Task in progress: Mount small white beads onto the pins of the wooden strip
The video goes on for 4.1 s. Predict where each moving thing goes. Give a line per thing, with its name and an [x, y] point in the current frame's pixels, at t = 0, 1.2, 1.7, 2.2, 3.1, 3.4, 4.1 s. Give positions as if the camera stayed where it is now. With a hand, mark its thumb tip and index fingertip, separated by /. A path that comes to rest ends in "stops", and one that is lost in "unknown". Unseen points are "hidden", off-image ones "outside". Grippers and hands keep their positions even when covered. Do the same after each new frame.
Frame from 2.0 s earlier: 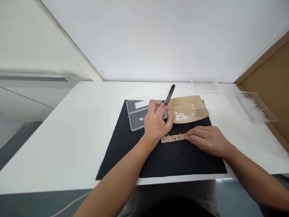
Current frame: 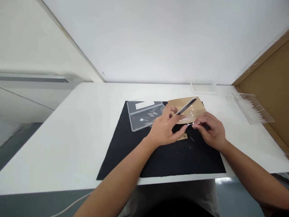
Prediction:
black nail file: [184, 108] [190, 117] [179, 109] [173, 105] [173, 105] [173, 105] [188, 117]
left hand: [186, 126]/[185, 118] [186, 127]/[185, 125] [182, 119]/[182, 116] [178, 115]/[176, 114] [178, 115]/[176, 115] [177, 115]/[175, 115] [186, 127]/[186, 122]
right hand: [195, 124]/[196, 126] [194, 128]/[194, 130] [253, 121]/[248, 119] [223, 116]/[218, 119] [198, 113]/[199, 113] [202, 110]/[201, 110] [191, 127]/[188, 122]

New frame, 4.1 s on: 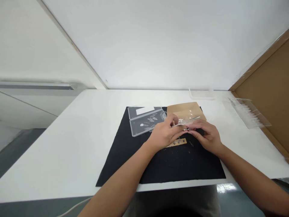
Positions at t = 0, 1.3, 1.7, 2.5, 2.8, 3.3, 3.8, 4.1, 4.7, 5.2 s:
black nail file: [186, 122] [161, 104] [162, 103] [158, 107] [157, 111] [152, 121] stops
wooden strip with pins: [177, 143] [177, 143] [177, 143] [177, 143] [177, 143] [177, 142] [182, 142] [183, 141] [185, 141] [184, 140]
left hand: [185, 132]/[185, 127] [158, 111]/[158, 100] [158, 113]/[158, 106] [155, 116]/[155, 111] [154, 117]/[154, 112] [188, 145]/[185, 134] [188, 147]/[185, 138] [188, 143]/[185, 139] [187, 141]/[185, 140] [186, 140]/[184, 140]
right hand: [190, 132]/[187, 127] [188, 142]/[185, 142] [187, 141]/[183, 141] [187, 143]/[184, 143] [188, 143]/[184, 142] [188, 143]/[188, 143] [194, 148]/[193, 143] [192, 145]/[191, 143] [192, 145]/[193, 145] [194, 144]/[195, 144]

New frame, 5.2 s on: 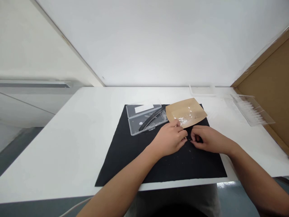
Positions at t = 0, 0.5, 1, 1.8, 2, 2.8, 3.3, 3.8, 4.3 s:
wooden strip with pins: [185, 139] [183, 140] [183, 139] [183, 139] [184, 139] [182, 140] [182, 139] [177, 140] [176, 141]
clear artificial nail tip: [191, 142] [190, 141] [191, 140] [191, 140] [191, 140] [188, 135] [185, 137] [189, 134] [187, 136]
left hand: [186, 139]/[184, 139] [186, 144]/[184, 138] [187, 142]/[183, 138] [185, 139]/[183, 138] [185, 139]/[183, 138] [187, 142]/[182, 140] [184, 139]/[181, 140] [181, 146]/[178, 134] [176, 142]/[180, 144]
right hand: [195, 142]/[196, 142] [197, 145]/[189, 142] [193, 144]/[190, 140] [192, 143]/[192, 138] [191, 142]/[192, 138] [191, 136]/[191, 136] [188, 139]/[193, 143] [192, 134]/[196, 135] [190, 137]/[194, 138]

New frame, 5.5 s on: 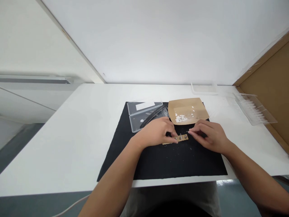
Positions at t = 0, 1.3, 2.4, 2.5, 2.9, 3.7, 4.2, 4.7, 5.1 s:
clear artificial nail tip: [188, 132] [183, 136] hidden hidden hidden hidden hidden hidden hidden
left hand: [178, 144]/[177, 140] [181, 132]/[178, 134] [184, 132]/[180, 134] [184, 133]/[179, 134] [173, 123]/[173, 122] [178, 125]/[172, 122] [179, 125]/[172, 124] [180, 126]/[172, 124] [181, 127]/[172, 124]
right hand: [192, 133]/[193, 133] [183, 138]/[185, 137] [184, 136]/[181, 129] [184, 136]/[182, 129] [180, 137]/[178, 130] [175, 141]/[176, 135] stops

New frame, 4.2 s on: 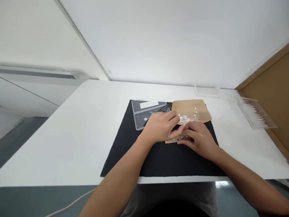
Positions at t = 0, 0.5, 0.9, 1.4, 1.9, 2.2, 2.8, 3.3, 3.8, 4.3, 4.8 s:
clear plastic hinged case: [147, 112] [147, 112] [147, 112] [147, 112] [147, 112] [147, 112] [147, 112] [147, 112] [157, 115] [156, 113] [154, 112]
left hand: [183, 125]/[176, 124] [185, 126]/[176, 124] [185, 127]/[176, 124] [185, 127]/[176, 124] [182, 121]/[174, 120] [182, 120]/[174, 119] [179, 117]/[172, 120] [160, 111]/[170, 96] [151, 107]/[154, 106] [159, 115]/[157, 112] [156, 116]/[154, 117]
right hand: [179, 141]/[180, 135] [178, 140]/[180, 136] [179, 139]/[181, 136] [178, 142]/[180, 136] [180, 137]/[181, 138] [180, 137]/[182, 139] [178, 142]/[180, 141] [222, 107]/[216, 106] [220, 113]/[215, 112] [214, 114]/[209, 116] [209, 118]/[205, 120]

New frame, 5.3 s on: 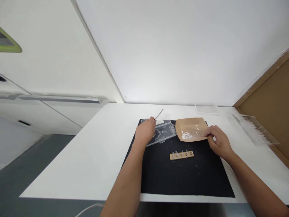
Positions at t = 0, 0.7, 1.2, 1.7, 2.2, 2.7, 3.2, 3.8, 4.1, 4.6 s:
black nail file: [157, 117] [155, 122] [161, 117] [183, 124] [186, 127] [192, 129] [194, 131] stops
left hand: [155, 122]/[154, 123] [156, 130]/[158, 130] [166, 124]/[166, 124] [189, 136]/[190, 138] [192, 139]/[193, 141] [190, 135]/[194, 132] [192, 137]/[195, 138] [191, 136]/[190, 144] [191, 136]/[188, 146] [191, 136]/[187, 145]
right hand: [209, 134]/[206, 137] [209, 135]/[206, 138] [207, 136]/[203, 138] [195, 139]/[194, 135] [194, 141]/[192, 138] [202, 133]/[200, 133] [200, 133]/[199, 133] [197, 132]/[198, 133] stops

